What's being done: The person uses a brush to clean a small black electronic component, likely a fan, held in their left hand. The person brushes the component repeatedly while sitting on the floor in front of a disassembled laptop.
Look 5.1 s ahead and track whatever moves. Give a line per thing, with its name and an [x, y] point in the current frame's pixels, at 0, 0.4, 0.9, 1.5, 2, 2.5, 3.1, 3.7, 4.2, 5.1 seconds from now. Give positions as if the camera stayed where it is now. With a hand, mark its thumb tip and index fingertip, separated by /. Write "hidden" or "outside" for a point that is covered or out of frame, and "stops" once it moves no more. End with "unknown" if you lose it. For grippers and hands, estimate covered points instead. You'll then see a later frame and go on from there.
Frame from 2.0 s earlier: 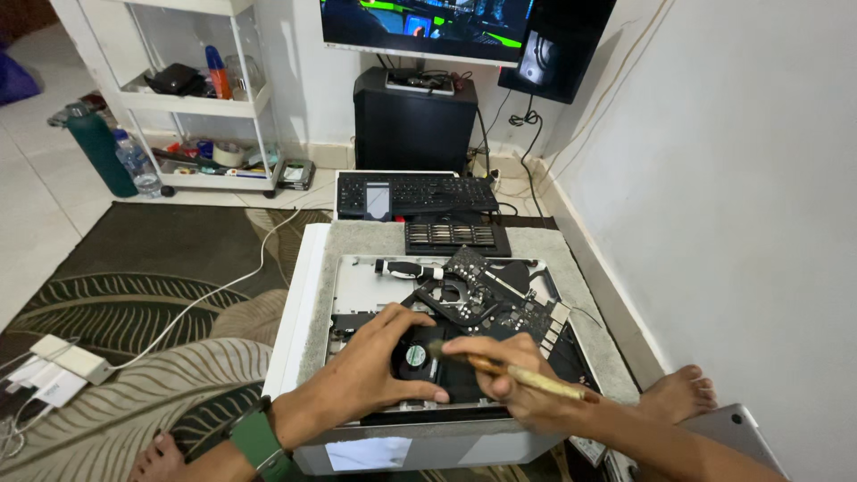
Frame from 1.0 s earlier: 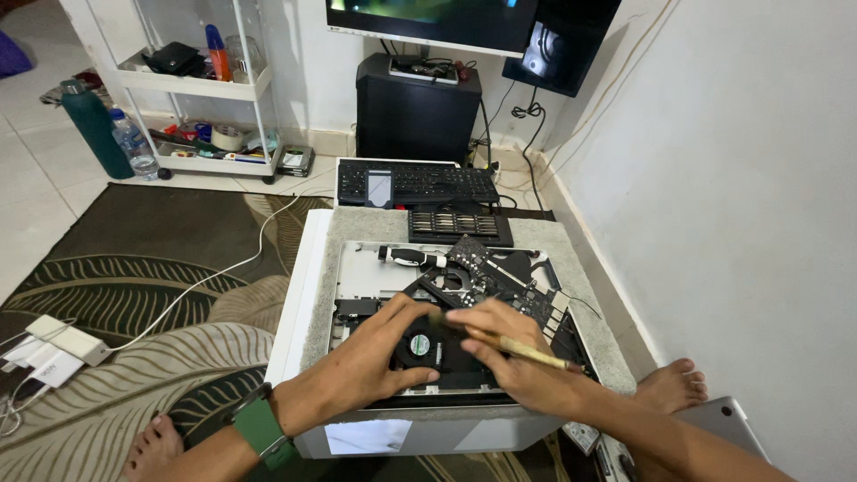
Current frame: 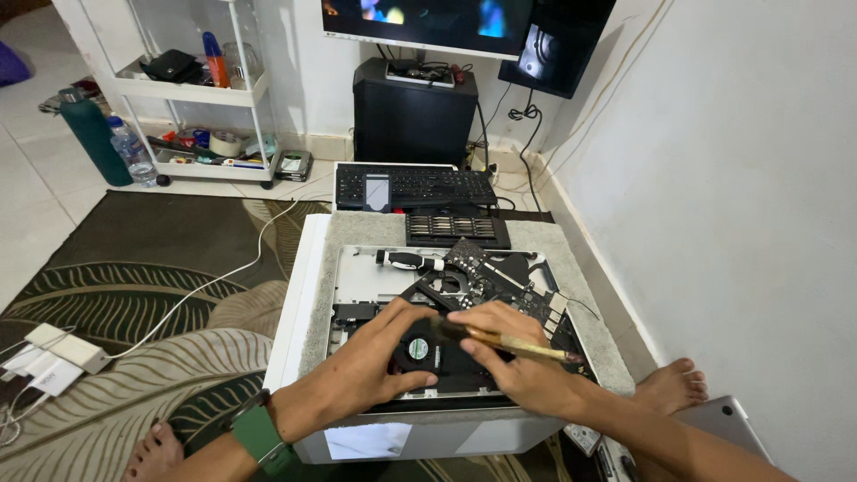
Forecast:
wooden-handled brush: [505, 343] [502, 353] [509, 351] [506, 354] [544, 378] [502, 348] [505, 345] [501, 364] [501, 367] [506, 356]
black laptop cooling fan: [419, 348] [419, 347] [426, 349] [428, 348] [426, 337] [430, 331] stops
left hand: [436, 379]/[440, 319] [434, 378]/[440, 314] [436, 379]/[437, 323] [437, 379]/[444, 315] [432, 348]/[428, 328] [428, 354]/[431, 349] [431, 356]/[424, 357] stops
right hand: [463, 342]/[449, 316] [458, 358]/[446, 335] [467, 348]/[458, 324] [465, 353]/[453, 333] [508, 374]/[490, 347] [462, 352]/[448, 339] [463, 340]/[457, 318] [458, 360]/[446, 342] [459, 360]/[447, 342] [466, 344]/[455, 327]

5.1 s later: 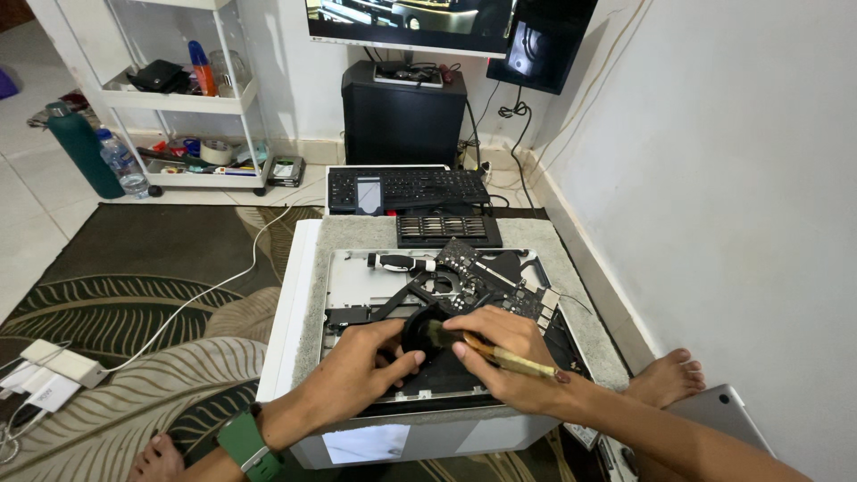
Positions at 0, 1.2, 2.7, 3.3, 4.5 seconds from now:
wooden-handled brush: [495, 355] [498, 371] [511, 381] [497, 369] [498, 363]
black laptop cooling fan: [426, 333] [416, 342] [426, 346] [418, 353] [420, 352]
left hand: [423, 355]/[415, 364] [417, 360]/[425, 329] [429, 375]/[419, 331] [430, 390]/[434, 325] [426, 389]/[423, 323]
right hand: [456, 344]/[445, 327] [455, 362]/[445, 344] [459, 380]/[448, 354] [452, 371]/[438, 349] [454, 364]/[443, 351]

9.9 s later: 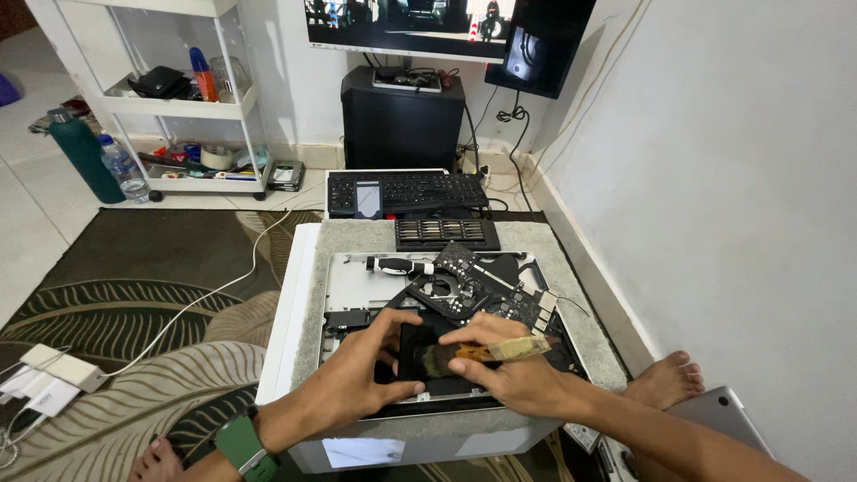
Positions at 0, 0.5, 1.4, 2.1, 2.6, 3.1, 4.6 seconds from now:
right hand: [452, 360]/[440, 341] [453, 360]/[442, 344] [452, 360]/[439, 346] [453, 353]/[442, 339] [452, 360]/[439, 345] [451, 370]/[435, 357] [450, 352]/[438, 338]

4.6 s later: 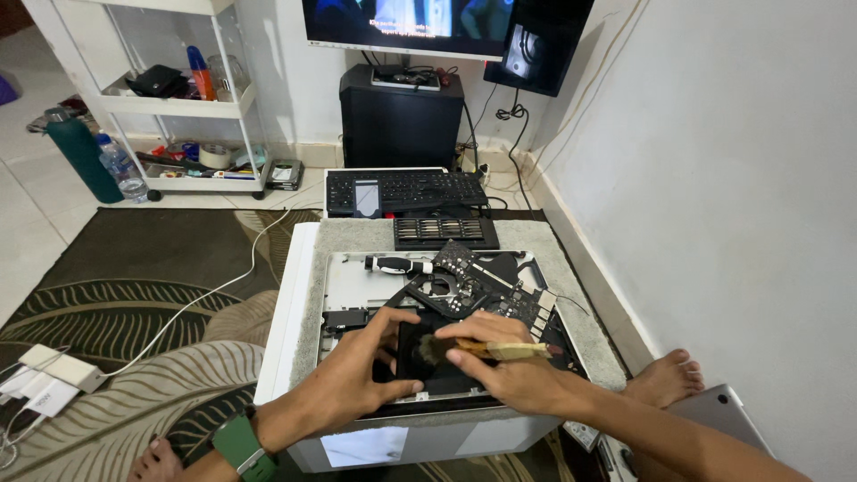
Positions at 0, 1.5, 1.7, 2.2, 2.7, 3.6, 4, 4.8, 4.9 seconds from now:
wooden-handled brush: [490, 349] [490, 356] [485, 370] [482, 366] [483, 363] [483, 367] [483, 367] [487, 348] [487, 353]
right hand: [449, 350]/[437, 337] [448, 355]/[436, 341] [441, 383]/[433, 357] [442, 378]/[437, 365] [444, 373]/[435, 364] [444, 376]/[437, 359] [443, 377]/[437, 360] [451, 349]/[444, 334] [448, 360]/[439, 351]

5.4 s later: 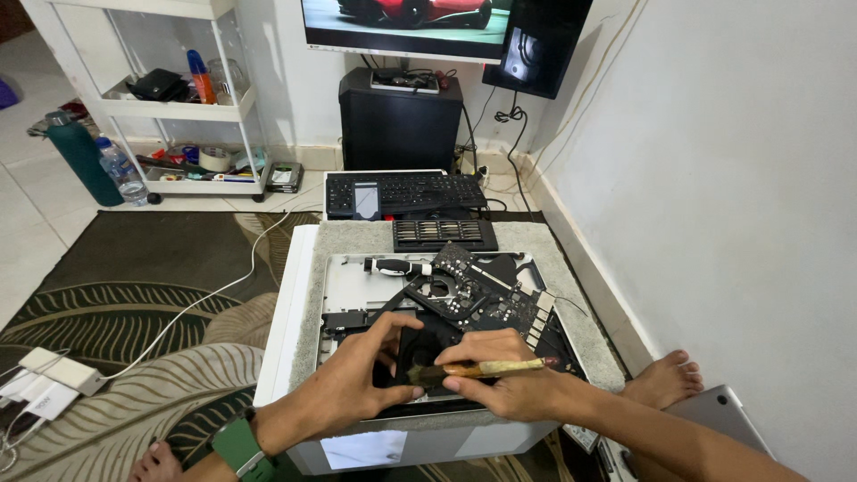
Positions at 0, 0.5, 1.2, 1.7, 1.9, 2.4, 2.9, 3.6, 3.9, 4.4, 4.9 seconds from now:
wooden-handled brush: [482, 368] [483, 368] [482, 367] [490, 342] [490, 346] [488, 357] [488, 352] [486, 360] stops
right hand: [444, 380]/[436, 364] [444, 379]/[435, 363] [445, 380]/[435, 364] [453, 345]/[443, 333] [455, 354]/[439, 345] [449, 363]/[433, 356] [451, 355]/[437, 342] [450, 366]/[437, 351] stops

